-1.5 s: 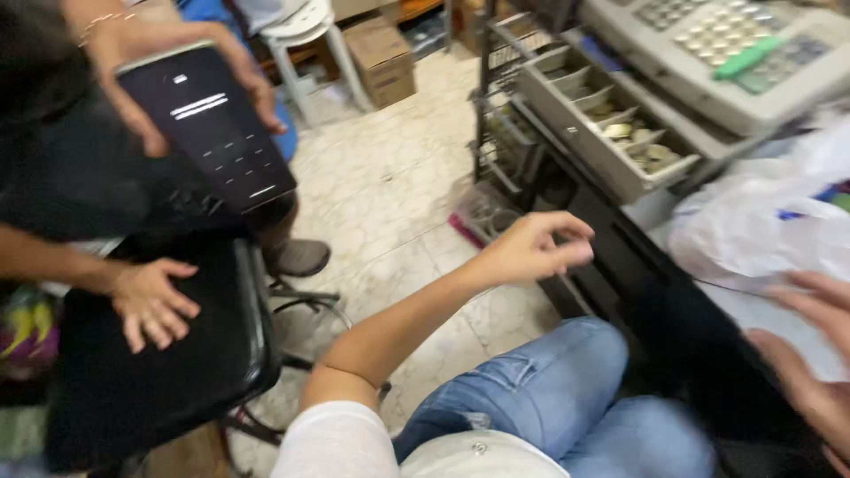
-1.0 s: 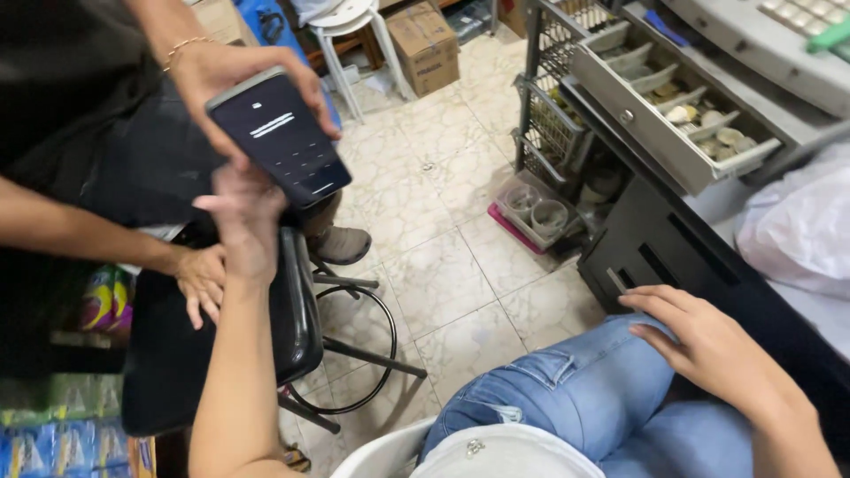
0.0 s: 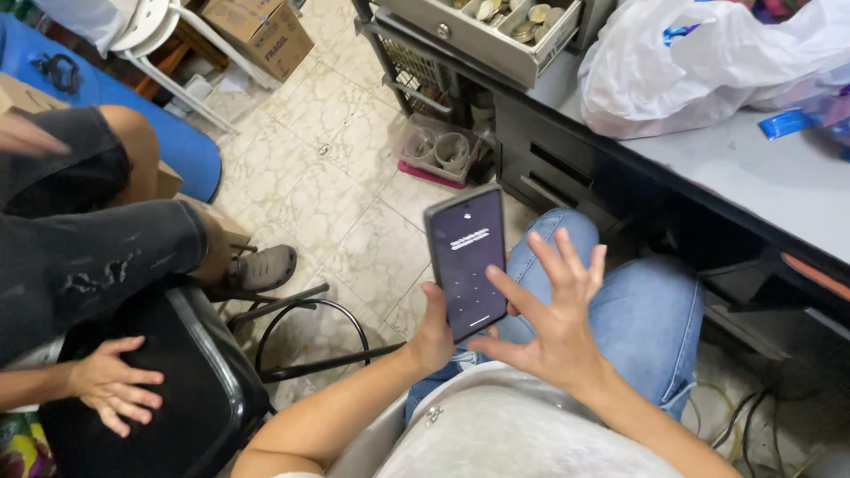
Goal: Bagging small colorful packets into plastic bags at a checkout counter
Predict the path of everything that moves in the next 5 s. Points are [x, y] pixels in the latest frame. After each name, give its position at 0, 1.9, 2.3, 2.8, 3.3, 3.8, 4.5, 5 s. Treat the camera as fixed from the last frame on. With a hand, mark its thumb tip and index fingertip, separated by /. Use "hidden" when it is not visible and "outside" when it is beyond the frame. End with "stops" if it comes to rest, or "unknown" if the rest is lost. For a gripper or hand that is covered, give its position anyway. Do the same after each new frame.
small clear bag of candy packets: hidden outside [582, 264] [592, 238] [639, 322] [652, 293] [674, 318] outside
right hand: [469, 347]/[489, 279] outside [648, 305]/[661, 316] [700, 302]/[702, 279] [678, 296]/[672, 300] [652, 290]/[673, 278] [702, 294]/[700, 287] outside

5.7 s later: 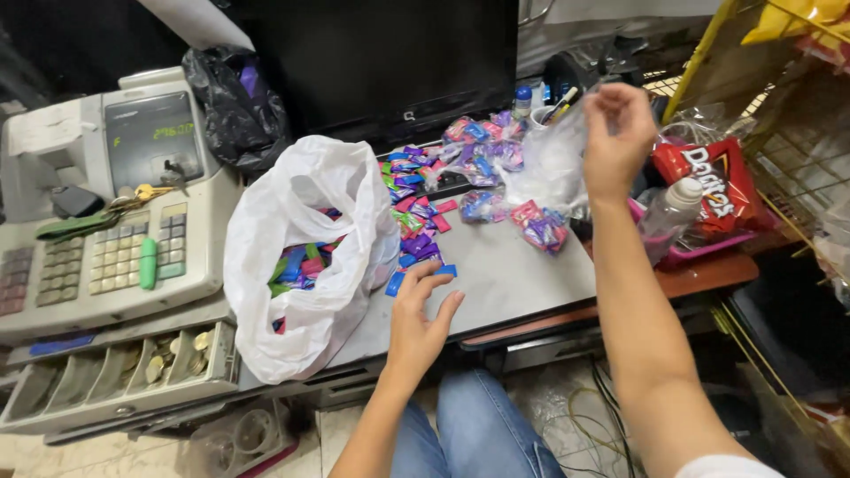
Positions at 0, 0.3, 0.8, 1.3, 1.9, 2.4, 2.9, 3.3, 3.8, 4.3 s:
clear bag with purple and green packets: [568, 139] [507, 218] [450, 341] [458, 343] [426, 318] [431, 297] [430, 275] [430, 275] [428, 270] [433, 264]
left hand: [462, 293]/[454, 278] [459, 317]/[455, 320] [445, 362]/[429, 317] [456, 378]/[444, 400] [403, 358]/[423, 333] [410, 303]/[430, 287] [424, 275]/[411, 239] [427, 277]/[409, 241] [436, 268]/[423, 228] [438, 261]/[422, 226]
right hand: [589, 104]/[602, 93] [495, 279]/[528, 246] [463, 393]/[485, 348] [472, 379]/[504, 368] [400, 236]/[411, 199] [432, 201]/[430, 184] [437, 258]/[419, 253] [432, 239]/[420, 218] [478, 246]/[473, 240] [433, 241]/[436, 225]

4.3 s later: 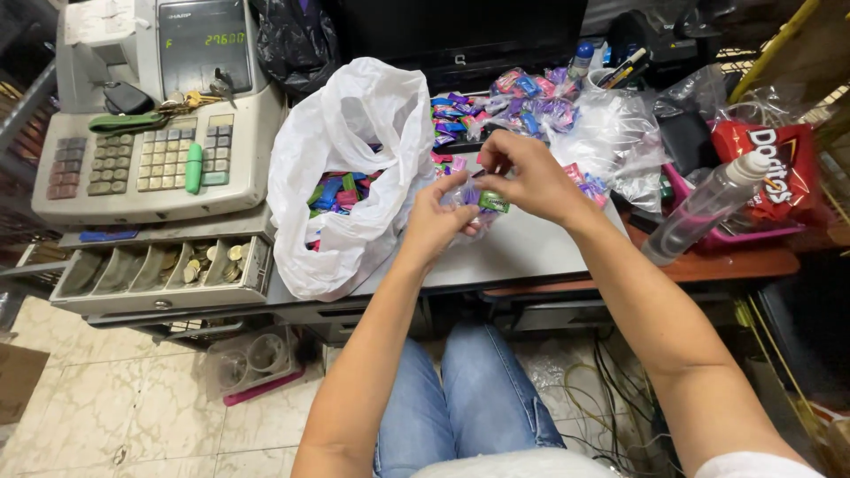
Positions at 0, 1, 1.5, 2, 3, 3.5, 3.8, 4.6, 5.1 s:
clear bag with purple and green packets: [471, 210] [475, 186] [476, 162] [474, 182] [482, 182] [476, 186] [470, 184] [485, 177] [471, 175]
handful of purple candy packets: hidden hidden hidden [524, 111] [478, 96] [483, 117] [507, 115] [499, 85] hidden
left hand: [477, 207]/[464, 171] [455, 183]/[469, 148] [457, 169]/[469, 128] [458, 173]/[462, 140] [480, 160]/[474, 130] [473, 160]/[469, 131] [473, 165]/[465, 130] [481, 162]/[479, 130] [466, 161]/[461, 123]
right hand: [477, 186]/[483, 168] [494, 143]/[505, 131] [463, 200]/[467, 193] [514, 123]/[517, 100] [479, 123]/[470, 88] [492, 149]/[471, 120] [495, 143]/[476, 123] [475, 97]/[471, 92] [476, 88]/[462, 74]

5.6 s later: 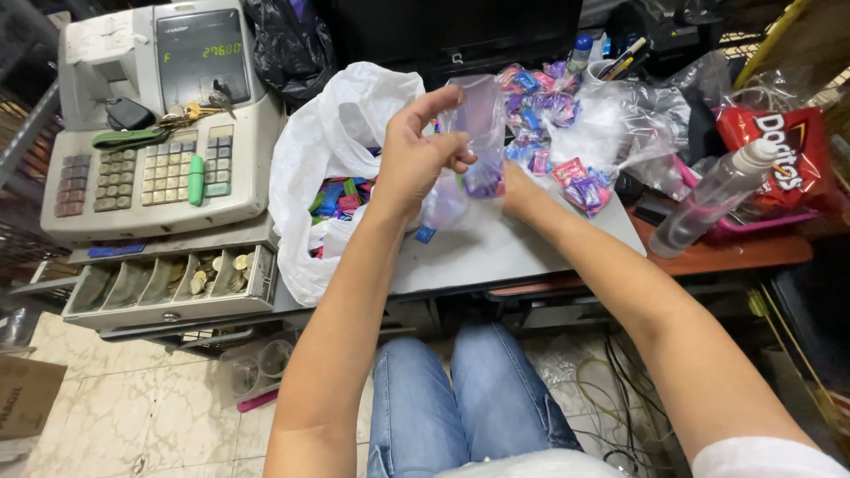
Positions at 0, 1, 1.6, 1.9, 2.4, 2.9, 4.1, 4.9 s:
clear bag with purple and green packets: [478, 143] [460, 190] [462, 158] [467, 182] [484, 183] [434, 232] [518, 343] [501, 324]
green candy packet: hidden [466, 118] [449, 194] hidden hidden hidden hidden hidden
left hand: [464, 142]/[461, 99] [475, 160]/[477, 133] [457, 146]/[451, 101] [462, 162]/[465, 126] [442, 147]/[456, 170] [458, 221]/[466, 231] [497, 326]/[520, 301] [494, 320]/[494, 314]
right hand: [478, 188]/[486, 186] [461, 137]/[452, 129] [505, 193]/[498, 192] [496, 126]/[501, 115] [493, 160]/[485, 151] [544, 278]/[523, 281] [507, 314]/[511, 301] [505, 324]/[513, 308]

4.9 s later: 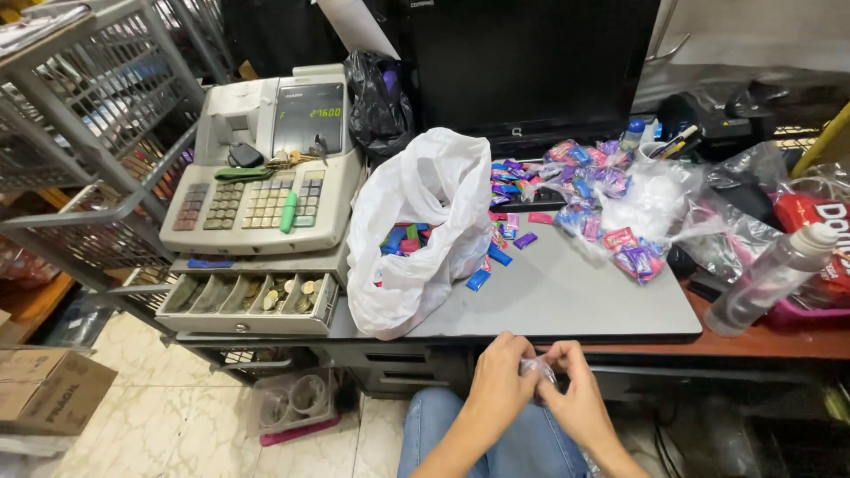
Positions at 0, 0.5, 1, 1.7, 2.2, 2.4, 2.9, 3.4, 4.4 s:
clear bag with purple and green packets: [537, 373] [538, 363] [550, 394] [551, 319] [602, 217] stops
empty clear plastic bag: hidden hidden hidden hidden hidden hidden [524, 364] [515, 359] [516, 338]
left hand: [529, 369]/[530, 363] [541, 353]/[536, 343] [563, 380]/[548, 396] [527, 355]/[524, 342] [513, 347]/[515, 339] [461, 319]/[477, 324] [513, 354]/[507, 315] [511, 355]/[506, 324] [453, 322]/[437, 299]
right hand: [540, 376]/[549, 361] [541, 365]/[541, 353] [577, 341]/[571, 342] [554, 326]/[545, 316] [664, 219]/[661, 215] [666, 190]/[662, 185] [532, 351]/[529, 346] [543, 398]/[522, 358] [599, 341]/[596, 323]

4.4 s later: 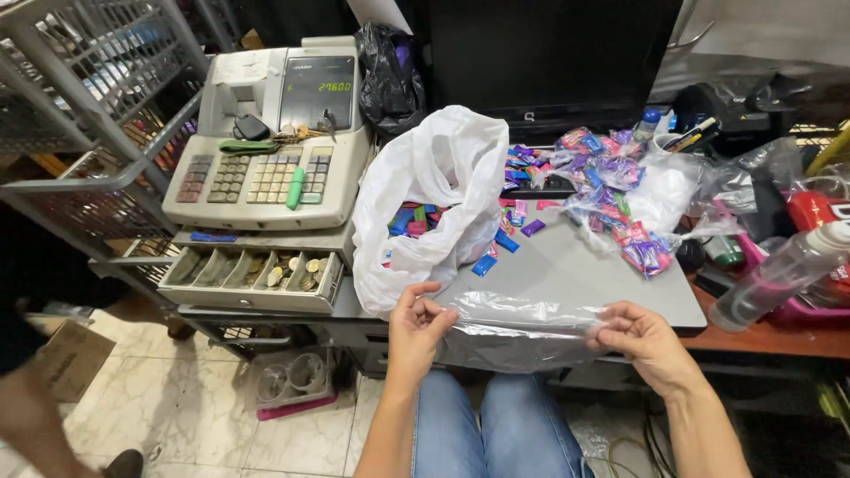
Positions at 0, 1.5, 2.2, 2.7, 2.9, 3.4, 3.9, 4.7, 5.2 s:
empty clear plastic bag: [518, 329] [539, 352] [529, 351] [531, 356] [528, 359] [534, 317] [533, 323] [532, 319] [530, 326]
knotted bag of purple candy packets: hidden hidden hidden [625, 175] [625, 175] [625, 175] [625, 175] [625, 175] [647, 174]
left hand: [456, 311]/[441, 287] [498, 367]/[510, 359] [494, 355]/[521, 346] [487, 361]/[519, 341] [483, 361]/[516, 339] [506, 286]/[528, 277] [508, 285]/[525, 277] stops
right hand: [600, 336]/[598, 318] [563, 343]/[577, 341] [545, 360]/[559, 356] [579, 234]/[570, 213] [593, 234]/[580, 220] [552, 193]/[554, 192] [554, 184]/[565, 170] [530, 195]/[527, 178] [583, 180]/[576, 169]

